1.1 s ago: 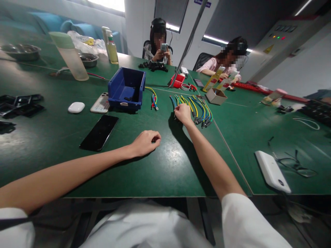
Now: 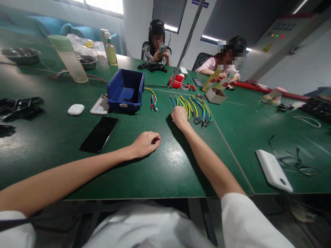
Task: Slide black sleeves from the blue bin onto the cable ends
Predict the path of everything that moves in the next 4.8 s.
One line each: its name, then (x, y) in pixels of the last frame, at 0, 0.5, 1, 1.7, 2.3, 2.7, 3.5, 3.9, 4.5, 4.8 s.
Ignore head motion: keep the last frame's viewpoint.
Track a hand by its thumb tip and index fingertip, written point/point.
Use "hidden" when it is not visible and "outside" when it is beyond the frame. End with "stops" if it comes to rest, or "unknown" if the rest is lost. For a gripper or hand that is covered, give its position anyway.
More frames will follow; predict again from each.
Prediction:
left hand: (159, 142)/(160, 144) (159, 142)/(160, 144) (159, 142)/(160, 144) (152, 122)/(153, 119) (132, 99)/(134, 96) (134, 101)/(134, 99) (134, 98)/(131, 96) (136, 96)/(133, 96) (134, 96)/(133, 97) (132, 98)/(132, 98)
right hand: (176, 112)/(174, 113) (178, 112)/(176, 113) (161, 113)/(160, 112) (158, 115)/(158, 118) (159, 114)/(158, 117) (159, 114)/(158, 116) (159, 114)/(158, 116) (160, 112)/(159, 115) (165, 109)/(162, 111) (164, 110)/(162, 111)

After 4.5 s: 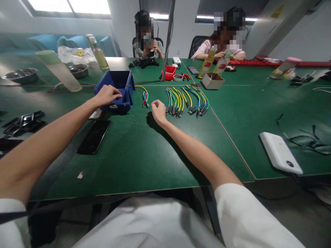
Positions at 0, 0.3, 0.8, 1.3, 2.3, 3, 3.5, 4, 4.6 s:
blue cable with metal lugs: (144, 98) (144, 98) (144, 98) (143, 96) (150, 90) (152, 90) (160, 91) hidden hidden
black sleeve: hidden hidden hidden hidden hidden (132, 109) (134, 113) (135, 112) (138, 114)
left hand: (122, 97)/(122, 97) (121, 98)/(122, 99) (121, 98)/(122, 99) (119, 96)/(121, 97) (121, 100)/(122, 99) (133, 111)/(134, 109) (135, 112)/(136, 111) (137, 112)/(137, 111) (139, 115)/(139, 114)
right hand: (153, 105)/(152, 106) (153, 105)/(151, 106) (150, 104)/(149, 106) (144, 102)/(148, 104) (148, 98)/(150, 101) (151, 98)/(150, 100) (153, 97)/(151, 98) unknown

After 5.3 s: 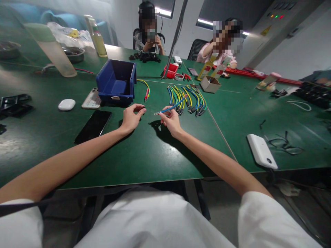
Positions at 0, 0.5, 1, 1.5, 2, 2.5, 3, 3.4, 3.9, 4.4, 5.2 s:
blue cable with metal lugs: (170, 108) (173, 112) (176, 113) stops
black sleeve: (143, 109) (143, 109) (146, 110) (148, 112) (150, 112) (150, 115) stops
left hand: (147, 110)/(145, 108) (148, 109)/(145, 108) (149, 112)/(147, 109) (151, 114)/(151, 112) (151, 114)/(152, 113) (152, 116)/(153, 115) stops
right hand: (159, 113)/(164, 111) (160, 115)/(164, 115) (166, 111)/(167, 113) (169, 110)/(169, 113) (169, 110)/(169, 113) (169, 110)/(168, 113) (168, 110)/(168, 114) stops

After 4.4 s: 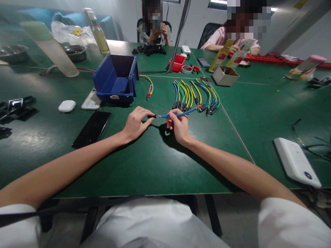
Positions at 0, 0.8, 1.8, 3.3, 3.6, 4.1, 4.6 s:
blue cable with metal lugs: (180, 114) (180, 115) (178, 114) (174, 115) stops
right hand: (169, 112)/(170, 116) (169, 113)/(169, 117) (167, 113)/(171, 115) (166, 114)/(171, 115) (165, 114)/(171, 116) stops

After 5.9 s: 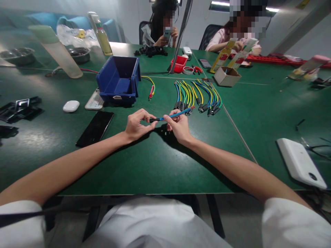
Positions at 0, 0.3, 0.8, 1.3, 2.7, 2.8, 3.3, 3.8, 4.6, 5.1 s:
left hand: (155, 123)/(148, 124) (155, 123)/(148, 124) (156, 123)/(148, 125) (156, 124)/(148, 125) (157, 123)/(149, 123) (157, 123)/(149, 123) (157, 123)/(150, 124) (158, 124)/(157, 119) (157, 122)/(158, 120) (160, 125)/(160, 121)
right hand: (164, 115)/(170, 117) (164, 116)/(170, 117) (163, 116)/(169, 118) (163, 117)/(168, 118) (162, 119)/(168, 118) (162, 119)/(168, 119) (161, 119)/(168, 119) (163, 116)/(170, 116) (164, 116)/(170, 116) (166, 115)/(173, 110)

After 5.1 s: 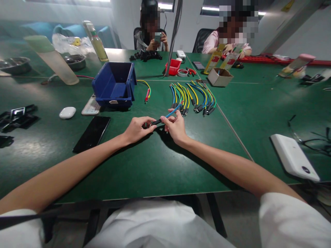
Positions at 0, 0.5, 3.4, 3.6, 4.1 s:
blue cable with metal lugs: (170, 114) (170, 113) hidden (170, 92) (168, 93)
black sleeve: (157, 122) (159, 123) hidden (169, 105) hidden
left hand: (156, 128)/(156, 123) (156, 130)/(156, 127) (155, 129)/(155, 132) stops
right hand: (162, 117)/(168, 112) (163, 116)/(171, 104) unknown

